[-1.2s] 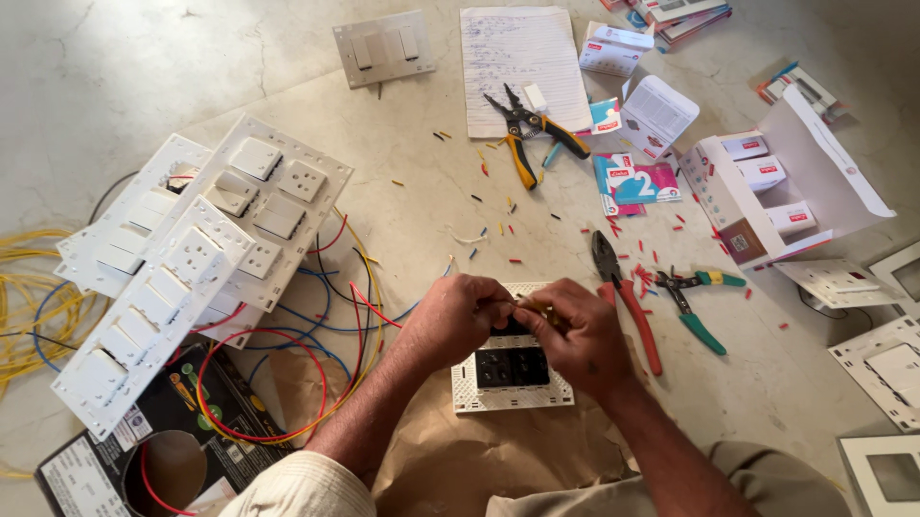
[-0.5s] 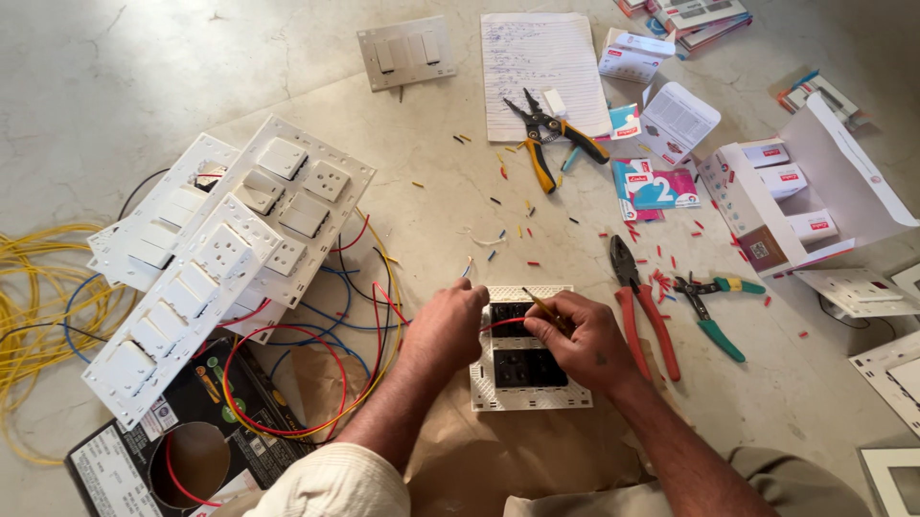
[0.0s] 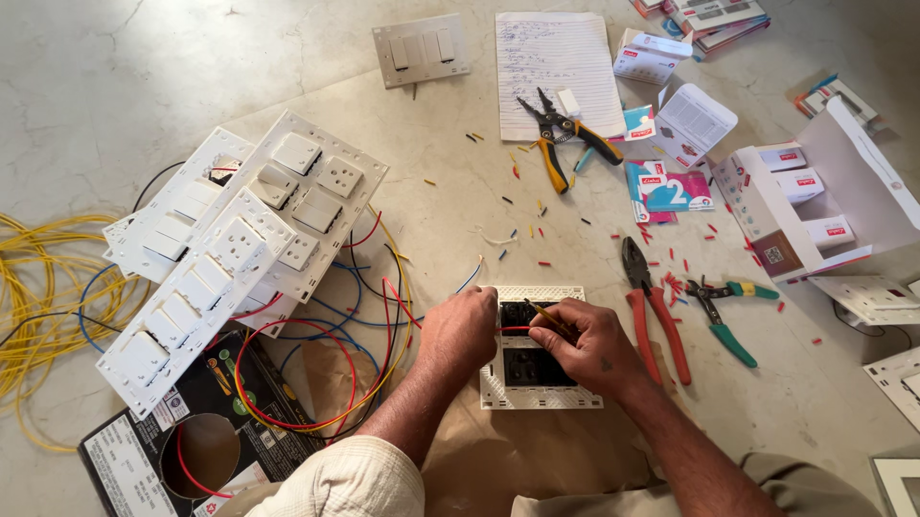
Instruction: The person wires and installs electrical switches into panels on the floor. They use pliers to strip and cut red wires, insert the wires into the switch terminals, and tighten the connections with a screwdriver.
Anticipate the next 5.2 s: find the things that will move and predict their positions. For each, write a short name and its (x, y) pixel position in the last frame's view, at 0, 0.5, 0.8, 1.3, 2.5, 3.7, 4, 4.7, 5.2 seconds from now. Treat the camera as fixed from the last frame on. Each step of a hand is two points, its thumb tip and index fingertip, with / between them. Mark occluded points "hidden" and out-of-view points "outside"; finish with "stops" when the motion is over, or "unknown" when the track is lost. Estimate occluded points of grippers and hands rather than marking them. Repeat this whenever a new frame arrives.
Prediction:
red wire: (404, 307) (404, 309) (410, 307) (398, 319) (400, 321) (401, 320) (402, 319) (398, 324) (390, 321)
yellow-handled screwdriver: (549, 317) (552, 315) (553, 314) (585, 301) (610, 291) (577, 309) (579, 309) (587, 300) (612, 299)
white panel with black switch backs: (538, 350) (538, 350) (538, 350) (538, 350) (547, 306) (550, 310) (551, 310) (549, 312) (541, 329)
left hand: (481, 329)/(486, 311) (499, 340)/(493, 313) (525, 331)/(513, 322) (507, 304)/(498, 307) (509, 290)/(497, 295) (514, 304)/(500, 313) (513, 304)/(501, 313) (509, 306)/(496, 311) (488, 300)/(476, 301)
right hand: (535, 332)/(540, 328) (535, 332)/(542, 329) (538, 331)/(541, 328) (567, 310)/(570, 299) (585, 305)/(583, 292) (559, 315)/(576, 285) (559, 316)/(576, 284) (561, 312)/(580, 279) (603, 310)/(614, 290)

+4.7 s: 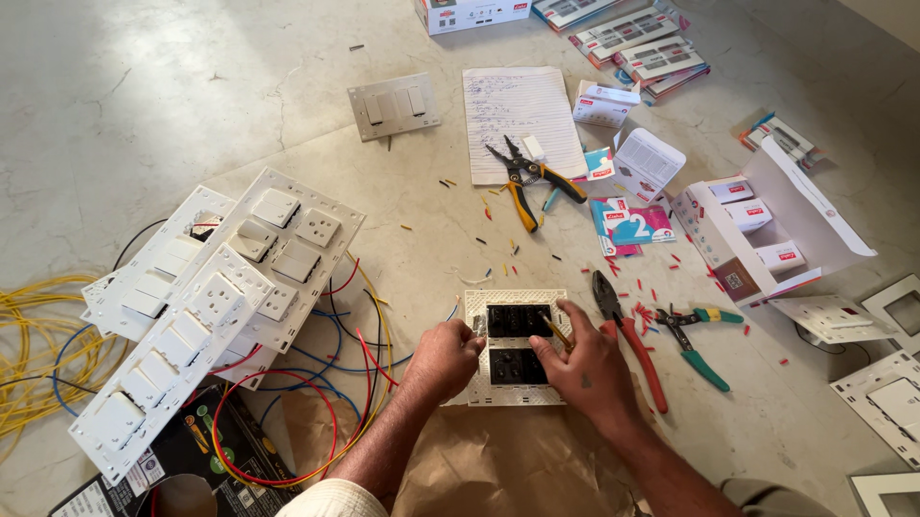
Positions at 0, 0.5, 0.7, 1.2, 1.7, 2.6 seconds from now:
red wire: (375, 365) (366, 362) (371, 354) (379, 352) (377, 351) (380, 345)
yellow-handled screwdriver: (556, 332) (581, 329) (574, 336) (570, 333) hidden hidden
left hand: (483, 341)/(472, 346) (462, 336)/(451, 338) (491, 341)/(490, 338) (502, 353)/(498, 359) (499, 337)/(500, 335) (503, 337)/(508, 335)
right hand: (532, 344)/(549, 311) (574, 340)/(583, 320) (562, 355)/(570, 321) (521, 362)/(520, 351) (528, 356)/(528, 329) (525, 339)/(523, 356)

